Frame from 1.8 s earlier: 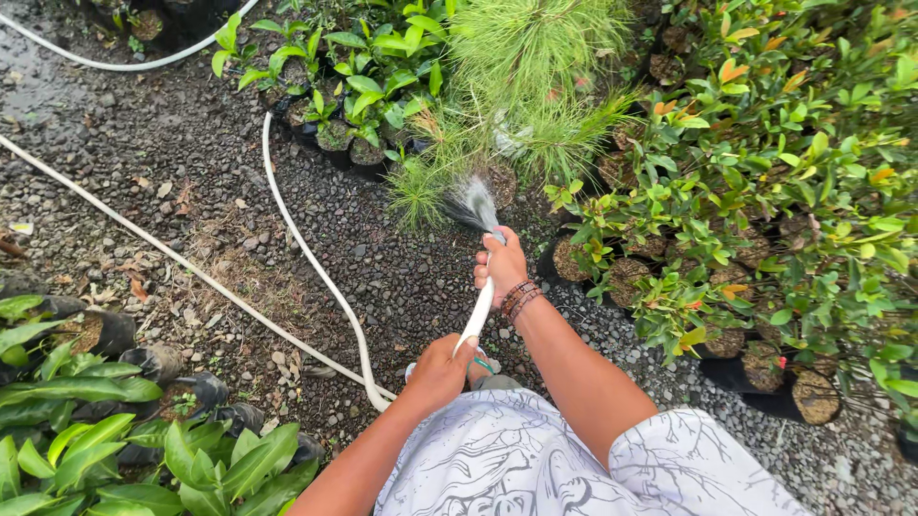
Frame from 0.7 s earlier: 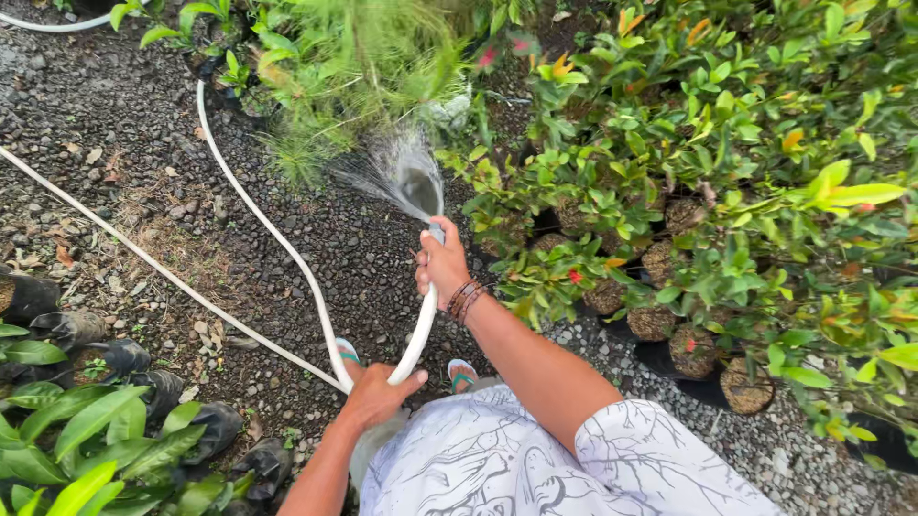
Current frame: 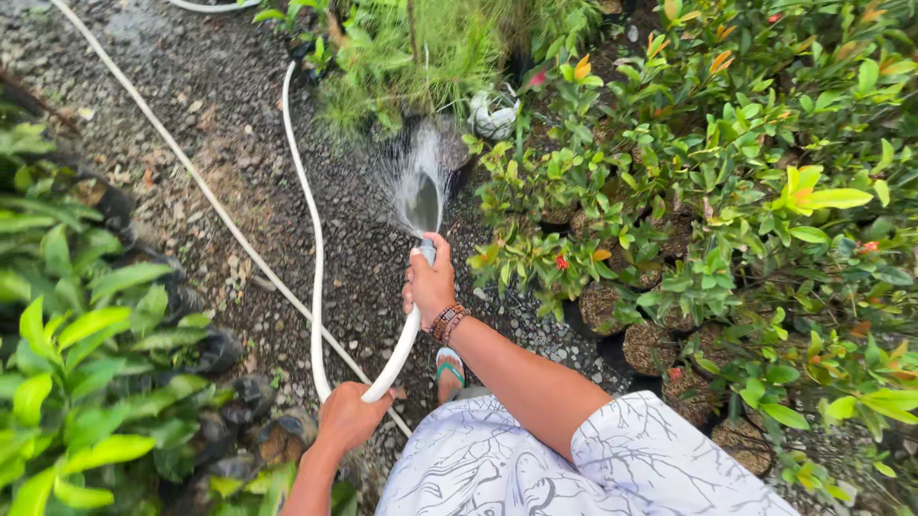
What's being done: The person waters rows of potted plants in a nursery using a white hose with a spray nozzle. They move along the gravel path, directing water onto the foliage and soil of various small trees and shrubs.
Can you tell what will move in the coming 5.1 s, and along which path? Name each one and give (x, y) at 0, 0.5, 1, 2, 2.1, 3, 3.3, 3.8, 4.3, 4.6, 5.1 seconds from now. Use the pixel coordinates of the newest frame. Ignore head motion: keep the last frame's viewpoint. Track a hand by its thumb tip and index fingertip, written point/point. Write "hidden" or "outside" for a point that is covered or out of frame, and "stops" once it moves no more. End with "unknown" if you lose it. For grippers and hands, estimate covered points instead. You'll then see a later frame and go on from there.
white garden hose with spray nozzle: (403, 345) (437, 483) outside outside outside outside outside outside (541, 458) (534, 382) (572, 259)
left hand: (391, 394)/(378, 410) outside outside outside outside outside outside outside outside (537, 441)/(520, 463) (566, 301)/(534, 337)
right hand: (414, 254)/(423, 238) (433, 379)/(440, 350) (547, 515)/(541, 471) outside outside outside (793, 467)/(788, 432) (633, 397)/(635, 367) (558, 320)/(566, 294) (547, 257)/(553, 238) (595, 148)/(602, 133)

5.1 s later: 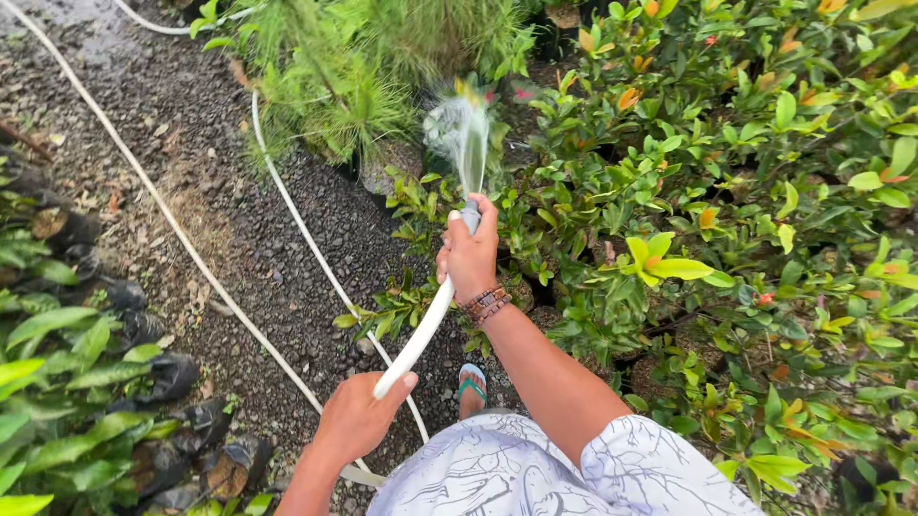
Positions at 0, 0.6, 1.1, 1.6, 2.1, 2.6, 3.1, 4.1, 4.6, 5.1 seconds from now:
white garden hose with spray nozzle: (423, 333) (423, 314) (405, 315) (381, 349) (361, 369) (371, 378) (384, 379) (367, 372) (340, 378) (400, 377)
left hand: (410, 379)/(383, 413) (413, 358)/(389, 385) (389, 372)/(379, 383) (353, 401)/(334, 422) (317, 416)/(308, 428) (329, 424)/(318, 440) (343, 430)/(326, 447) (327, 428)/(302, 456) (303, 440)/(287, 461) (336, 434)/(336, 447)
right hand: (451, 217)/(464, 200) (462, 195)/(477, 177) (450, 195)/(472, 175) (432, 218)/(452, 200) (445, 258)/(467, 248) (473, 262)/(494, 252) (482, 266)/(505, 255) (446, 262)/(465, 254) (425, 263)/(443, 257) (501, 269)/(509, 264)

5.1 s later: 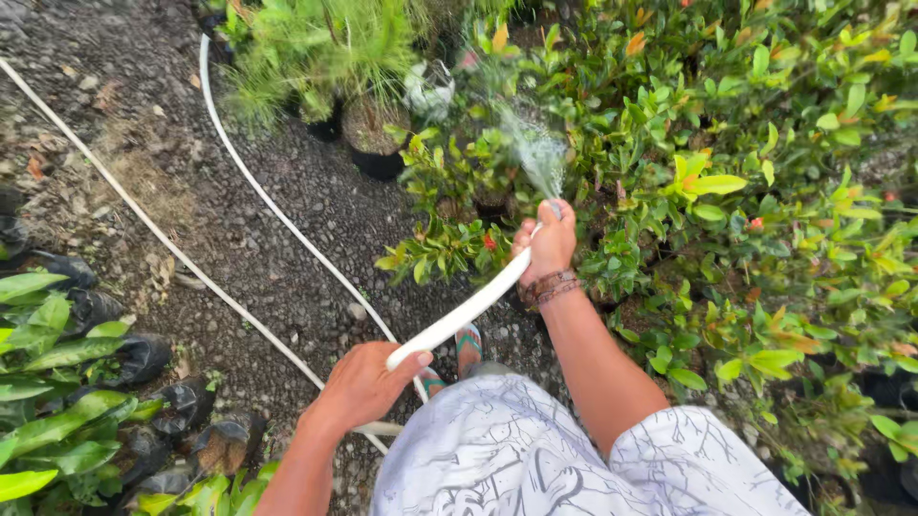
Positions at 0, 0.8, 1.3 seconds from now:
white garden hose with spray nozzle: (463, 314) (313, 363) (259, 246)
left hand: (424, 363)/(414, 381) (299, 430)/(293, 442) (248, 301)/(243, 329)
right hand: (544, 210)/(548, 206) (326, 220)/(336, 205) (254, 121)/(263, 111)

